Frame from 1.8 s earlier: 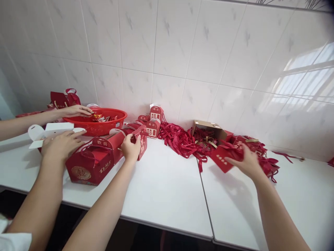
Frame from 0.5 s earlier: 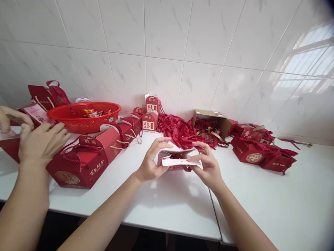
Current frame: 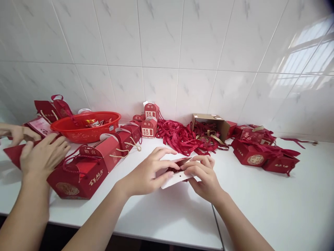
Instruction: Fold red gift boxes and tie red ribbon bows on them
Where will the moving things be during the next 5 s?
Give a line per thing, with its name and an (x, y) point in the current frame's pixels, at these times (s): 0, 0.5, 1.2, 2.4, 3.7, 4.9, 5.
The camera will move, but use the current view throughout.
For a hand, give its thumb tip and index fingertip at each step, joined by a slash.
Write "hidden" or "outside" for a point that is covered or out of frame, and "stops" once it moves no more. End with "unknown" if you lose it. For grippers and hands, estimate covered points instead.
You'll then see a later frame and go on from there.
red gift box with gold characters and floral pattern: (177, 174) (180, 173) (181, 174) (182, 188) (179, 182) (178, 187) (178, 187)
left hand: (173, 172)/(180, 172) (180, 168)/(181, 177) (176, 168)/(178, 176) (182, 173)/(190, 167) (174, 163)/(176, 161) (174, 167)/(177, 170) (174, 168)/(177, 171)
right hand: (189, 171)/(187, 176) (189, 176)/(187, 176) (186, 175)/(183, 177) (186, 172)/(190, 167) (183, 170)/(180, 170) stops

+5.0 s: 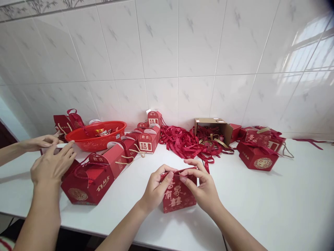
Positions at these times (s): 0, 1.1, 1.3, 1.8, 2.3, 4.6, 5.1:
red gift box with gold characters and floral pattern: (178, 192) (187, 210) (185, 221) outside outside outside outside
dark red handle strap: hidden (201, 232) outside outside outside outside outside
left hand: (174, 172)/(177, 176) (190, 231)/(187, 233) (187, 249)/outside outside outside outside outside
right hand: (182, 177)/(180, 177) (213, 220)/(203, 209) (204, 239)/(184, 231) unknown

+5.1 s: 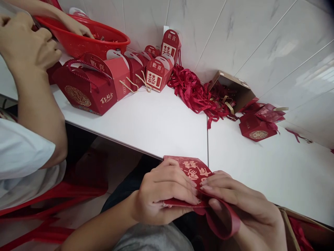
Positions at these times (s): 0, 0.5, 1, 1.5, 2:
dark red handle strap: (229, 230) (227, 226) (224, 221) (226, 222) (221, 227)
left hand: (203, 212)/(202, 208) (201, 209)/(200, 206) (204, 212)/(196, 197) (208, 220)/(200, 200) (202, 216)/(199, 201)
right hand: (207, 203)/(204, 190) (210, 200)/(202, 196) (209, 220)/(198, 208) (204, 224)/(204, 214) (216, 231)/(201, 221)

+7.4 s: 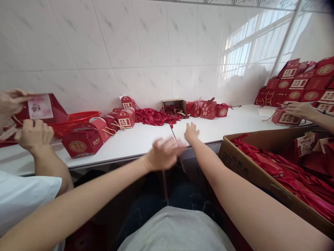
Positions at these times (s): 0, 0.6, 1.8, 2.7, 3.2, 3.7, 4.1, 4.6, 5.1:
dark red handle strap with gold stud: hidden hidden hidden (185, 117) (174, 107) (148, 91) stops
left hand: (160, 140)/(160, 130) (158, 137)/(147, 132) (159, 128)/(160, 119) (149, 125)/(147, 121) (148, 114)/(150, 111) (144, 90)/(146, 93) (144, 87)/(146, 92) (143, 88)/(145, 93) (147, 87)/(149, 92)
right hand: (184, 131)/(187, 124) (165, 131)/(174, 121) (161, 128)/(157, 129) (185, 118)/(186, 115) (175, 105)/(176, 106) (151, 88)/(147, 84) (151, 91)/(142, 82) (150, 87)/(145, 84) (150, 91)/(148, 86)

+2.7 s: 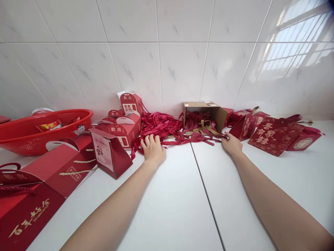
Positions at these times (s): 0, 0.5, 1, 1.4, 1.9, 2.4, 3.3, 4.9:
red gift box with pink wedding couple picture: (110, 153) (110, 153) (110, 153) (110, 153) (110, 153) (110, 153) (110, 153) (96, 162)
dark red handle strap with gold stud: (222, 136) (213, 123) hidden hidden hidden hidden hidden hidden
left hand: (161, 147)/(158, 137) (163, 135)/(166, 127) unknown
right hand: (223, 139)/(224, 132) (217, 120)/(216, 120) unknown

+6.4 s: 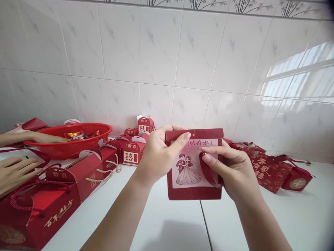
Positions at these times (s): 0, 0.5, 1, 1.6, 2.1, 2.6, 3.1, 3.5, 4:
red gift box with pink wedding couple picture: (194, 165) (203, 159) (194, 158) (204, 155) (202, 156) (225, 164) (225, 169) (188, 157) (172, 153)
dark red handle strap with gold stud: (210, 176) (212, 168) (207, 165) (215, 162) (210, 165) (214, 177) (199, 165) (190, 158) (193, 142)
left hand: (192, 134)/(189, 136) (203, 150)/(209, 153) (203, 150)/(209, 154) (207, 150)/(211, 153) (207, 150)/(213, 155) (234, 201)/(227, 182) (225, 180)/(229, 189) (189, 133)/(180, 141) (175, 125)/(163, 137)
right hand: (204, 157)/(202, 151) (211, 158)/(213, 156) (210, 158)/(211, 155) (217, 153)/(233, 136) (214, 157)/(217, 155) (223, 173)/(251, 120) (226, 178)/(221, 127) (229, 150)/(232, 143) (213, 156)/(214, 157)

